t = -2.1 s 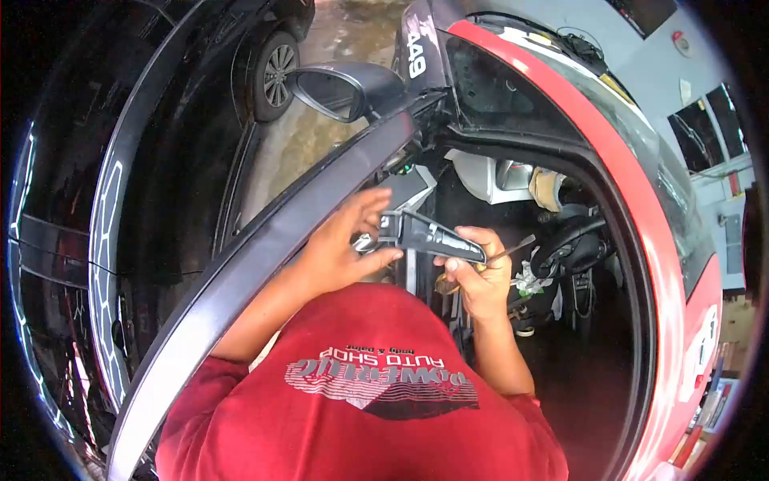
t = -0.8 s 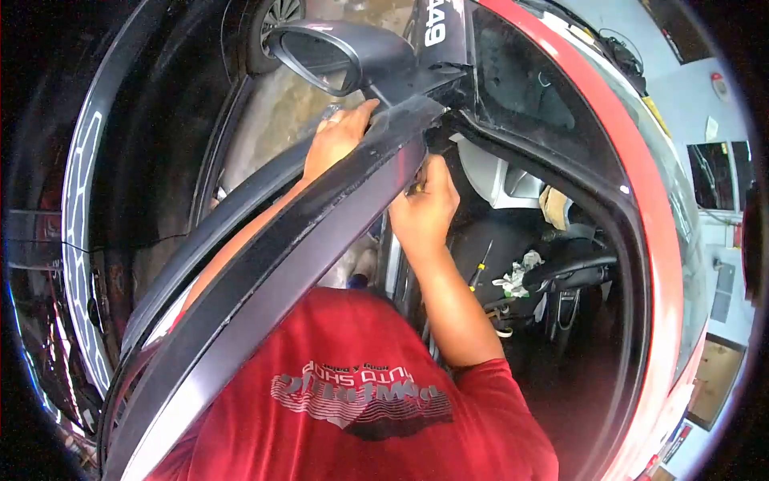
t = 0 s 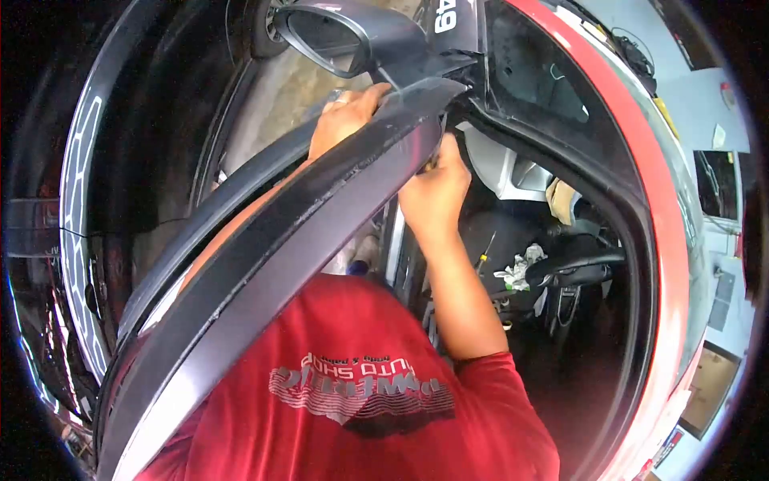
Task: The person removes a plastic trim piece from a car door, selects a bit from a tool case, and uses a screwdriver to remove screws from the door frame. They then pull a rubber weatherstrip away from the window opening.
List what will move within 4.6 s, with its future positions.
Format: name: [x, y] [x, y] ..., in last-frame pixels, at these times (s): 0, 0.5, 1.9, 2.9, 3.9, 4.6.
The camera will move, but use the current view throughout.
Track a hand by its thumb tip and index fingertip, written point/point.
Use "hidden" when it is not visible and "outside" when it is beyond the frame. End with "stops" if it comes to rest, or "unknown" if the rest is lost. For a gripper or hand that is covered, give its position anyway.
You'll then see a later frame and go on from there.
orange-handled flat screwdriver: hidden hidden hidden [466, 317] [489, 285] [489, 285]
gray inner door panel: [406, 239] [406, 239] [406, 239] [397, 257] [325, 227] [331, 241]
left hand: [390, 118]/[386, 85] [391, 118]/[386, 89] [403, 139]/[391, 110] [330, 258]/[334, 214] [267, 298]/[244, 257] [244, 304]/[225, 263]
right hand: [397, 150]/[419, 144] [389, 134]/[410, 127] [433, 219]/[445, 210] [476, 305]/[480, 302] [347, 219]/[349, 218] [343, 235]/[336, 233]

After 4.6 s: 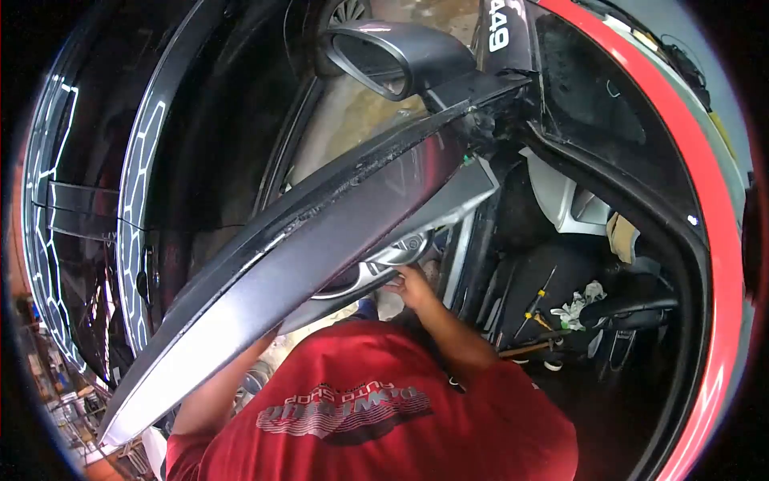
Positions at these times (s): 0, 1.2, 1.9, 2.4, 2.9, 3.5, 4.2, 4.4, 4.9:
gray inner door panel: [379, 265] [371, 259] [375, 261] [335, 239] [282, 264] [363, 251] [373, 246] [378, 251] [390, 279]
left hand: [283, 315]/[268, 274] [271, 309]/[250, 272] [271, 306]/[252, 283] unknown
right hand: [397, 260]/[391, 256] [384, 260]/[386, 251] [388, 262]/[387, 253] [387, 267]/[383, 256] [379, 279]/[377, 265] [395, 262]/[392, 256] [389, 249]/[395, 242] [387, 249]/[400, 248] [412, 266]/[428, 264]

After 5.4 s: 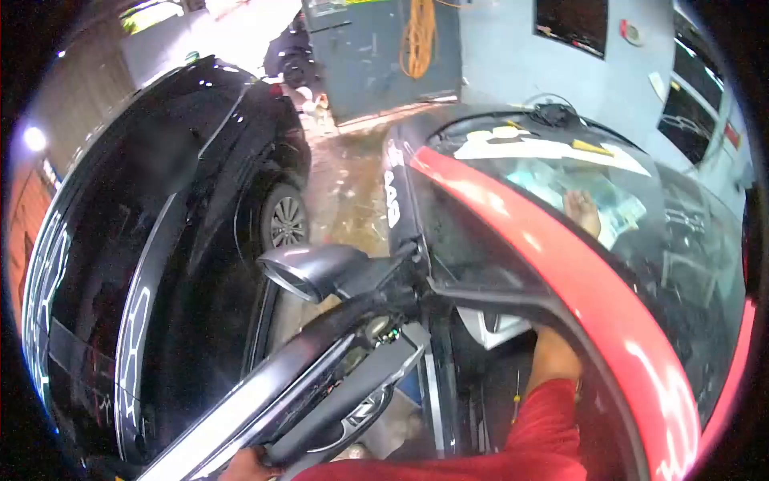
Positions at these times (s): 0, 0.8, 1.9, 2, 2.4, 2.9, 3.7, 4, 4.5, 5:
gray inner door panel: [342, 409] [337, 428] [353, 420] [355, 425] [346, 431] [335, 438] [352, 407] [336, 410] [308, 443] [308, 443]
long black rubber weatherstrip: hidden hidden hidden hidden outside [378, 478] [328, 442] [313, 464] [247, 479] [232, 462]
left hand: [280, 471]/[267, 453] [281, 468]/[270, 459] outside/[206, 470] outside/[203, 473] outside/[219, 471] [263, 471]/[253, 460] outside/[275, 469] [305, 475]/[297, 451] outside/[228, 475] outside
right hand: [581, 203]/[580, 192] [439, 189]/[441, 183] [538, 381]/[546, 360] [526, 424]/[535, 401] outside outside/[360, 470] outside/[236, 470] outside/[191, 475] [311, 461]/[288, 441] [280, 429]/[259, 422]

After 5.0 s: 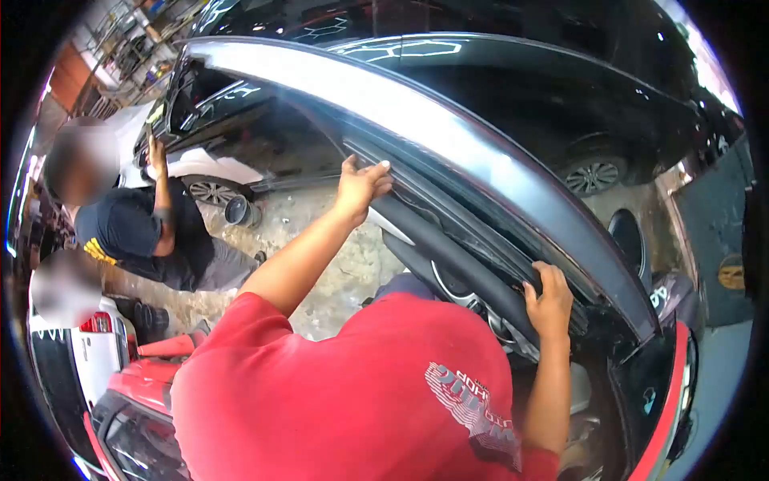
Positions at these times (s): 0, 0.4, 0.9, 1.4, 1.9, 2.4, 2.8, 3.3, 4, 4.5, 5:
long black rubber weatherstrip: [463, 228] [459, 214] [463, 219] [477, 235] [481, 247] [479, 256] [470, 265] [470, 265] [497, 184] [487, 267] [490, 282]
left hand: [386, 165]/[356, 158] [388, 163]/[356, 156] [379, 154]/[369, 153] [374, 159]/[375, 159] [378, 179]/[384, 166] [394, 209]/[405, 180] [407, 180]/[406, 189] [397, 173]/[395, 190] [509, 135]/[504, 101] [498, 283]/[506, 258] [487, 288]/[509, 275]
right hand: [531, 285]/[538, 266] [535, 275]/[542, 258] [539, 275]/[544, 263] [548, 286]/[553, 278] [552, 308]/[554, 302] [550, 321]/[552, 314] [536, 330]/[529, 331] [538, 331]/[529, 342] [520, 311]/[535, 288] [555, 341]/[565, 324] [545, 337]/[568, 322]

